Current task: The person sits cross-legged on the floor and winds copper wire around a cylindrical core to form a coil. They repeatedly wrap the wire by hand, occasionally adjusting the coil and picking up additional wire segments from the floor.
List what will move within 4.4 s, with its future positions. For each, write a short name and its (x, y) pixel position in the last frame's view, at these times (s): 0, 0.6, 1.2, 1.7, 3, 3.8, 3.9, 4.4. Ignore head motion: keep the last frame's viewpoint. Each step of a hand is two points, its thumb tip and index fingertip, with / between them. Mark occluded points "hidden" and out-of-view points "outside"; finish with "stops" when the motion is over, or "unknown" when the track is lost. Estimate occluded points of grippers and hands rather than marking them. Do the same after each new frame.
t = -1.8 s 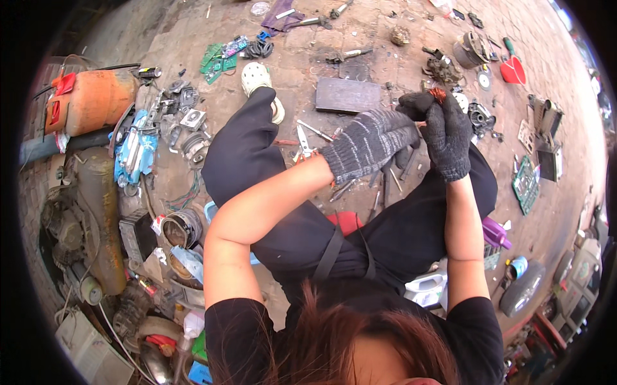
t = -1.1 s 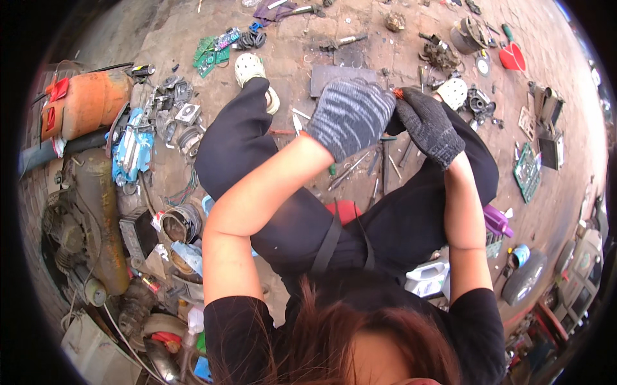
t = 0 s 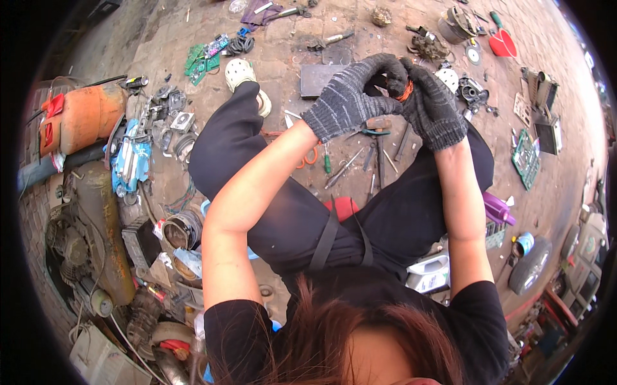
copper wire coil: (406, 90) (401, 81) (397, 62) (390, 69) (389, 73) (456, 72) (454, 76) (473, 123)
left hand: (401, 110)/(401, 71) (397, 102)/(392, 74) (395, 95)/(390, 69) (379, 75)/(385, 49) (367, 68)/(388, 68) (279, 51)/(281, 50) (279, 56)/(282, 56) (316, 65)/(317, 62)
right hand: (412, 70)/(397, 63) (406, 67)/(386, 64) (395, 73)/(377, 64) (387, 82)/(376, 74) (383, 93)/(383, 69) (475, 83)/(462, 66) (476, 85)/(463, 68) (497, 131)/(484, 119)

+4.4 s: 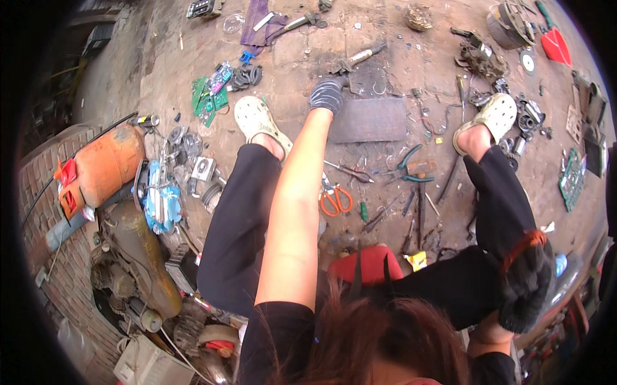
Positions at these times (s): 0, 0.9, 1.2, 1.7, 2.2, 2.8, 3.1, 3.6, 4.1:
copper wire coil: (524, 246) (521, 239) (520, 241) (521, 242) (522, 236) (487, 221) (442, 209) (427, 182) (434, 198)
left hand: (343, 90)/(344, 84) (343, 82)/(344, 76) (349, 84)/(347, 71) (352, 73)/(352, 75) (358, 80)/(353, 74) (373, 125)/(379, 115) (399, 230)/(408, 210) (399, 223)/(410, 204) (406, 227)/(419, 214)
right hand: (544, 267)/(538, 248) (542, 254)/(530, 256) (541, 254)/(533, 255) (538, 262)/(529, 261) (538, 248)/(528, 249) (486, 230)/(466, 231) (437, 202)/(418, 198) (425, 214)/(411, 186) (422, 215)/(412, 201)

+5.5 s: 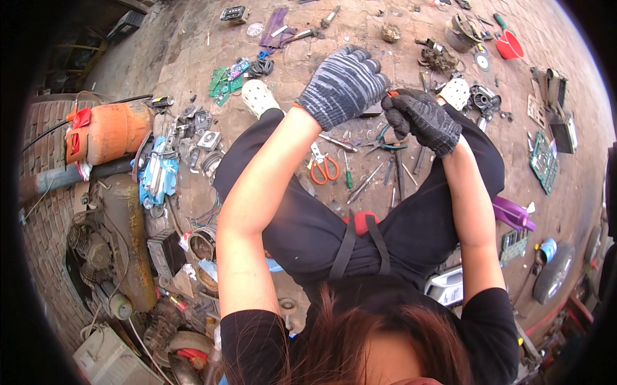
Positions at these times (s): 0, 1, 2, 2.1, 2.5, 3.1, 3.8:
copper wire coil: (392, 94) (405, 94) (410, 83) (409, 81) (412, 85) (405, 97) (408, 88)
left hand: (375, 89)/(376, 82) (372, 81)/(364, 71) (375, 73)/(376, 75) (367, 63)/(371, 72) (366, 75)/(363, 90) (380, 76)/(386, 58) (376, 78)/(360, 95)
right hand: (395, 118)/(388, 107) (418, 83)/(413, 89) (413, 89)/(406, 97) (411, 88)/(406, 97) (411, 95)/(409, 99) (419, 85)/(412, 88) (410, 99)/(404, 99)

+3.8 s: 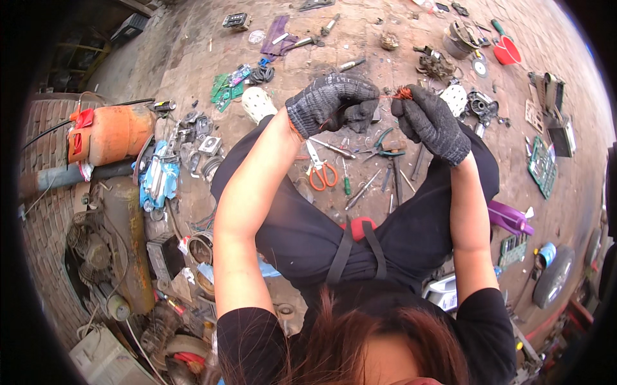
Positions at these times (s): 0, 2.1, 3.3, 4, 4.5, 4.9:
copper wire coil: (403, 94) (414, 66) (391, 79) (390, 76) (396, 100) (416, 81)
left hand: (372, 85)/(357, 101) (593, 260)/(606, 240) (415, 260)/(441, 238) (306, 223)/(286, 232) (354, 89)/(359, 76) (394, 127)/(395, 120)
right hand: (405, 105)/(400, 105) (422, 111)/(405, 76) (390, 82)/(380, 91) (392, 80)/(381, 88) (409, 88)/(409, 89) (421, 70)/(404, 69)

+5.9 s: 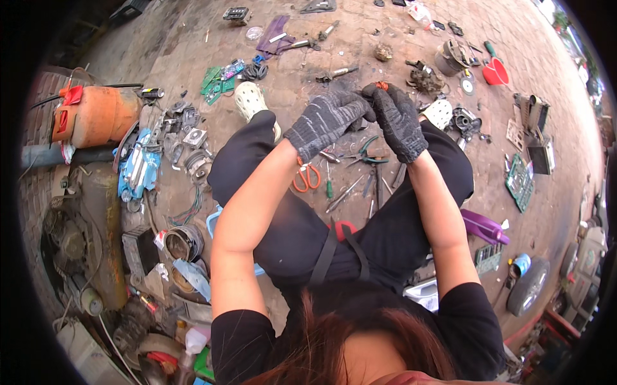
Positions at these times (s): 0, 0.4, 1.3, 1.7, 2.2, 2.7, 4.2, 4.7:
copper wire coil: (382, 87) (362, 104) (390, 98) (388, 98) (390, 96) (392, 92) (405, 89) (406, 86)
left hand: (366, 107)/(372, 114) (345, 86)/(335, 75) (369, 103)/(369, 98) (373, 116)/(371, 106) (370, 118)/(370, 108) (363, 103)/(375, 104) (376, 118)/(386, 117) (367, 114)/(372, 105)
right hand: (378, 94)/(368, 93) (365, 107)/(350, 110) (411, 86)/(401, 82) (407, 87)/(406, 88) (413, 83)/(406, 82) (414, 83)/(406, 86) (421, 83)/(423, 95) (424, 82)/(417, 85)

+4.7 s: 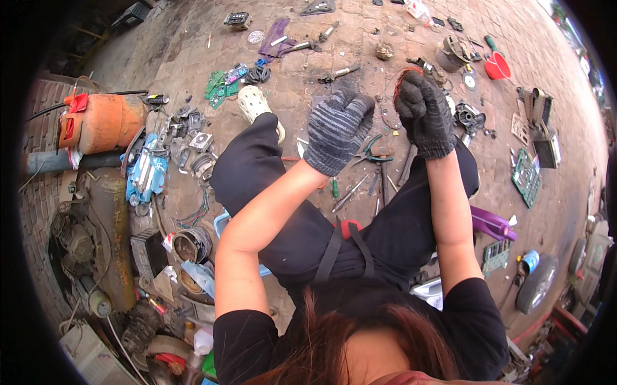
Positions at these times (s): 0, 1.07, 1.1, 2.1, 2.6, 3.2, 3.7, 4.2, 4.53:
copper wire coil: (402, 82) (412, 83) (412, 83) (388, 92) (404, 84) (390, 90) (412, 77) (428, 81) (411, 80)
left hand: (366, 112)/(369, 102) (335, 87)/(345, 88) (342, 90)/(354, 94) (354, 108)/(350, 104) (360, 106)/(362, 104) (360, 109)/(360, 118) (360, 102)/(370, 103) (384, 125)/(395, 128) (375, 127)/(374, 120)
right hand: (420, 77)/(413, 80) (432, 82)/(426, 85) (432, 83)/(424, 86) (390, 109)/(380, 98) (406, 93)/(393, 86) (393, 99)/(383, 96) (418, 85)/(404, 90) (419, 115)/(417, 97) (413, 102)/(407, 88)

